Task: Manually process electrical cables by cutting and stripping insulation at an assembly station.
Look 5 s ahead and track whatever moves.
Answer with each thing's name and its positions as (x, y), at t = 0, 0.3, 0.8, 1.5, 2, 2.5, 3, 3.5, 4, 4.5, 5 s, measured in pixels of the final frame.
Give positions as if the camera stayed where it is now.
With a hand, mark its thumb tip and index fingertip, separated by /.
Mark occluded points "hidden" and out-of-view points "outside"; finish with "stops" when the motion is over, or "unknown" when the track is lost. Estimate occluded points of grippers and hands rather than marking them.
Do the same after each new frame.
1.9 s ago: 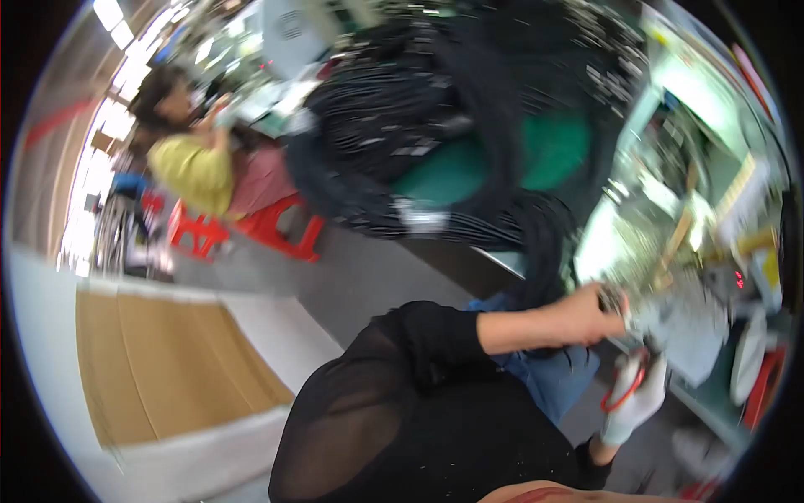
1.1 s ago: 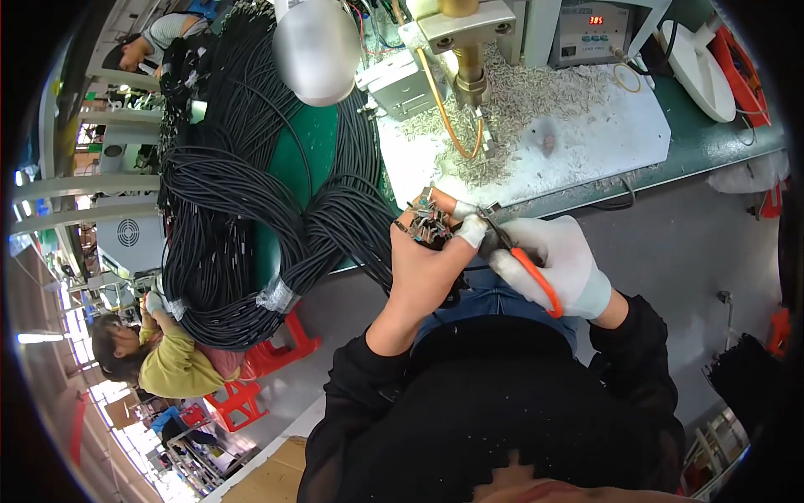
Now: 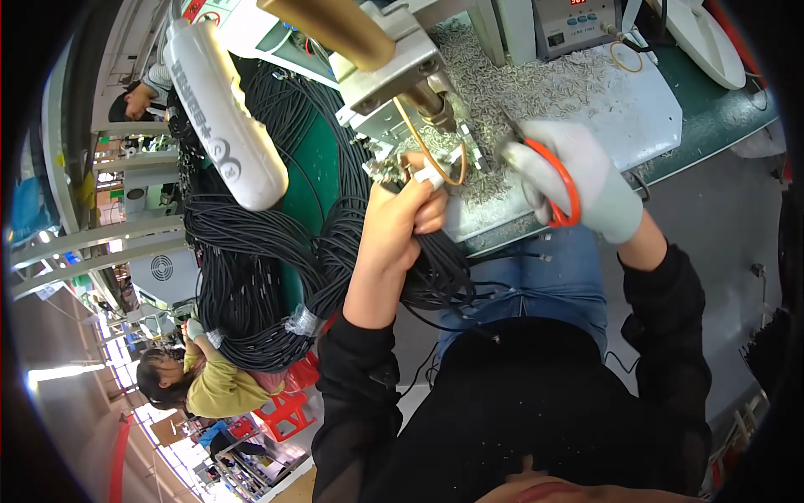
orange-handled scissors: (543, 161) (499, 131) (499, 134) (502, 134) (639, 209) (568, 282) (585, 299) (529, 268) (537, 297) (529, 290) (549, 189)
bundle of black cables with metal connectors: (394, 176) (403, 160) (433, 240) (431, 250) (423, 264) (511, 297) (520, 297) (427, 259) (447, 276) (447, 263) (391, 194)
left hand: (435, 175)/(429, 175) (445, 157)/(439, 162) (451, 158)/(443, 173) (443, 166)/(437, 182) (452, 271)/(454, 224) (513, 309)/(517, 279) (536, 316)/(548, 298) (478, 256)/(464, 249) (491, 265)/(476, 251) (494, 260)/(481, 251) (435, 191)/(429, 184)
right hand: (511, 155)/(523, 176) (477, 136)/(502, 153) (475, 144)/(498, 154) (478, 146)/(495, 157) (600, 209)/(602, 200) (546, 264)/(544, 279) (562, 279)/(553, 280) (532, 258)/(524, 231) (518, 307)/(514, 291) (510, 277)/(510, 268) (519, 184)/(527, 200)

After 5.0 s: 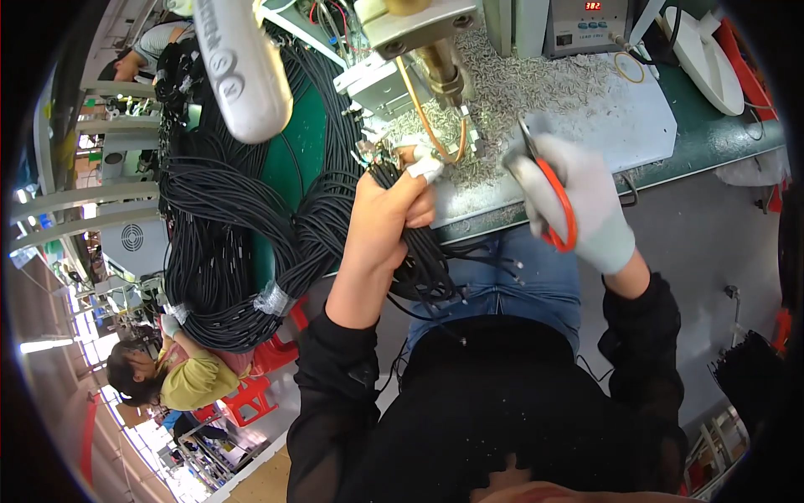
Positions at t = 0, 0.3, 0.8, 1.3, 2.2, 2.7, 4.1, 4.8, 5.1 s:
orange-handled scissors: (548, 179) (511, 118) (505, 117) (507, 115) (561, 240) (563, 264) (537, 271) (550, 235) (522, 128)
bundle of black cables with metal connectors: (383, 166) (399, 130) (423, 222) (427, 219) (459, 255) (492, 307) (457, 229) (373, 179) (400, 126)
left hand: (430, 168)/(424, 161) (442, 138)/(436, 136) (444, 142)/(435, 148) (448, 135)/(439, 137) (500, 266)/(499, 252) (508, 302)/(519, 274) (507, 233)/(499, 223) (429, 187)/(426, 178) (446, 133)/(442, 127)
right hand: (518, 169)/(523, 187) (477, 111)/(496, 133) (472, 116)/(492, 136) (473, 116)/(495, 135) (521, 239)/(528, 233) (538, 265)/(539, 283) (526, 263)/(529, 237) (524, 226)/(525, 230) (491, 124)/(504, 132)

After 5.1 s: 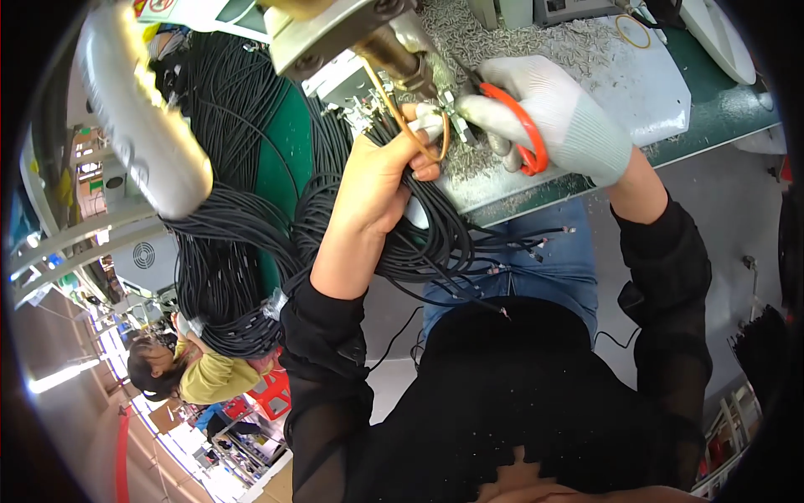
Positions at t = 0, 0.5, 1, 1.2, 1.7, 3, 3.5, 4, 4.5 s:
orange-handled scissors: (507, 109) (492, 97) (495, 96) (498, 100) (522, 256) (532, 266) (542, 289) (534, 273) (534, 279)
bundle of black cables with metal connectors: (376, 123) (420, 214) (423, 218) (425, 226) (391, 253) (412, 268) (441, 251) (443, 242) (435, 235)
left hand: (425, 124)/(422, 118) (430, 119)/(424, 135) (426, 118)/(425, 141) (425, 117)/(430, 132) (413, 243)/(455, 197) (472, 266)/(470, 244) (498, 252)/(481, 238) (505, 246)/(483, 237) (501, 242)/(478, 228)
right hand: (471, 110)/(489, 116) (455, 107)/(474, 120) (458, 109)/(480, 125) (461, 113)/(490, 131) (503, 254)/(507, 226) (513, 264)/(523, 237) (530, 281)/(528, 259) (523, 257)/(527, 241) (514, 276)/(514, 256)

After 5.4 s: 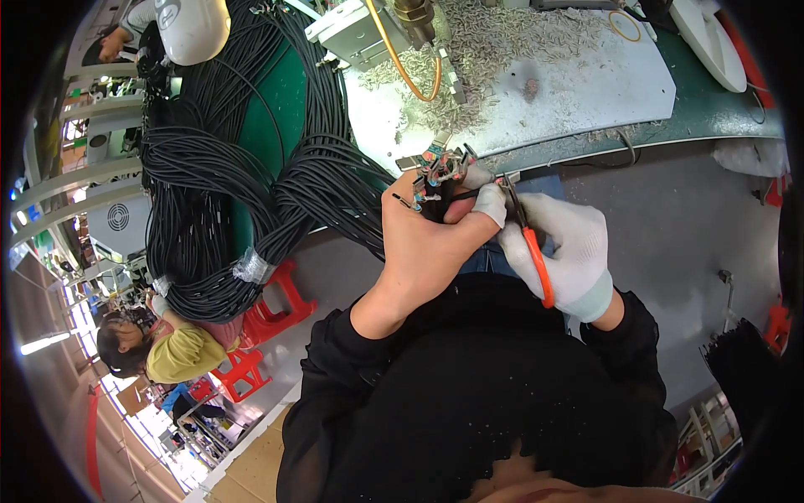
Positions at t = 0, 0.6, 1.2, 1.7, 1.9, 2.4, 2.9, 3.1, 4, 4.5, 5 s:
orange-handled scissors: (529, 236) (524, 231) (520, 225) (521, 220) (539, 208) (487, 64) (483, 59) (482, 58) (547, 159) (556, 274) (549, 251)
bundle of black cables with metal connectors: (436, 182) (428, 174) (433, 170) (429, 163) (371, 144) (362, 75) (391, 169) (391, 178) (379, 135) (425, 211) (434, 208)
left hand: (496, 200)/(487, 191) (489, 190)/(468, 182) (489, 188)/(469, 181) (485, 186)/(464, 175) (436, 163)/(426, 159) (424, 85)/(422, 85) (417, 94)/(408, 114) (418, 91)/(414, 96) (418, 157)/(420, 149) (459, 255)/(457, 243) (461, 247)/(466, 235)
right hand: (502, 232)/(507, 207) (502, 220)/(503, 199) (497, 220)/(500, 190) (496, 216)/(497, 208) (510, 191)/(508, 195) (456, 59)/(476, 74) (454, 62)/(479, 82) (452, 62)/(480, 84) (509, 150)/(516, 169) (529, 302)/(541, 310) (526, 278)/(525, 272)

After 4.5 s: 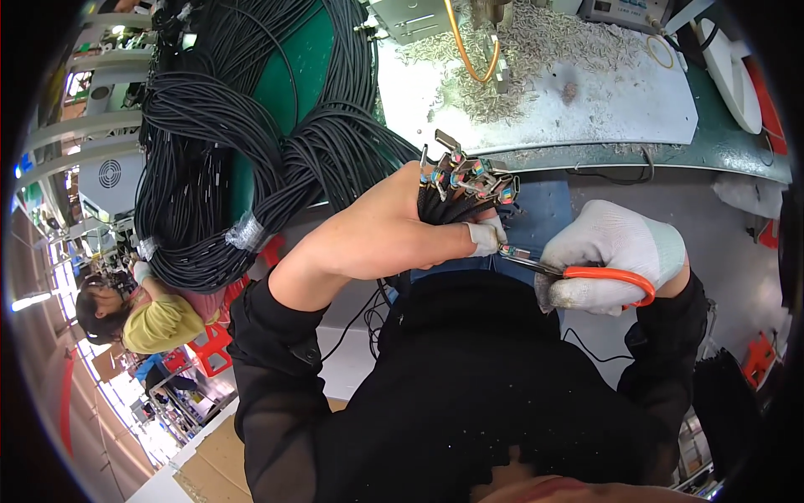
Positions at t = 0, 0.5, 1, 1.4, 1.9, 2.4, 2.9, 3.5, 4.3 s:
orange-handled scissors: (580, 273) (575, 249) (615, 207) (596, 209) (570, 265) (567, 235) (576, 251) (558, 225) (543, 75)
bundle of black cables with metal connectors: (457, 191) (466, 190) (495, 193) (512, 199) (482, 216) (465, 178) (481, 172) (479, 175) (412, 52)
left hand: (490, 241)/(485, 229) (490, 233)/(494, 223) (523, 224)/(525, 218) (546, 208)/(543, 182) (534, 252)/(538, 242) (528, 210)/(524, 184) (541, 192)/(530, 176) (538, 183)/(520, 167) (463, 65)/(458, 61)
right hand: (554, 297)/(559, 307) (551, 273)/(548, 268) (581, 202)/(585, 194) (577, 201)/(569, 202) (547, 261)/(549, 248) (572, 232)/(578, 197) (556, 239)/(563, 217) (549, 203)/(559, 179) (523, 58)/(529, 77)

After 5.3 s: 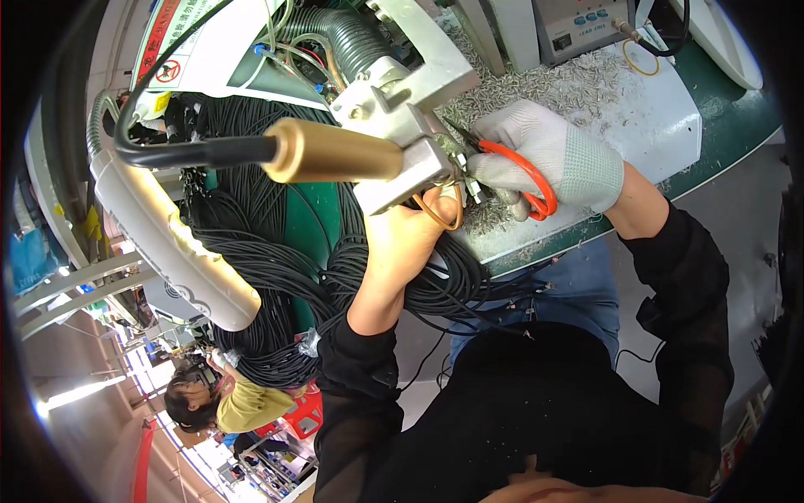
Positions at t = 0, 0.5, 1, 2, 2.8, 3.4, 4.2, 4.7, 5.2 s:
orange-handled scissors: (505, 156) (560, 204) (602, 318) (612, 311) (572, 319) (576, 332) (555, 313) (529, 174) (507, 154)
bundle of black cables with metal connectors: (446, 270) (402, 192) (547, 318) (576, 327) (481, 294) (481, 303) (476, 276) (395, 194) (399, 183)
left hand: (460, 188)/(445, 176) (427, 185)/(436, 189) (560, 341)/(559, 320) (547, 330)/(573, 315) (528, 309)/(526, 292) (532, 299)/(514, 297) (514, 282)/(504, 275) (437, 188)/(430, 178) (448, 180)/(443, 163)
right hand: (474, 171)/(497, 184) (533, 190)/(545, 188) (579, 299)/(582, 290) (593, 297)/(592, 305) (555, 305)/(556, 293) (565, 324)/(563, 306) (534, 314)/(534, 302) (497, 170)/(513, 179) (471, 168)/(494, 175)

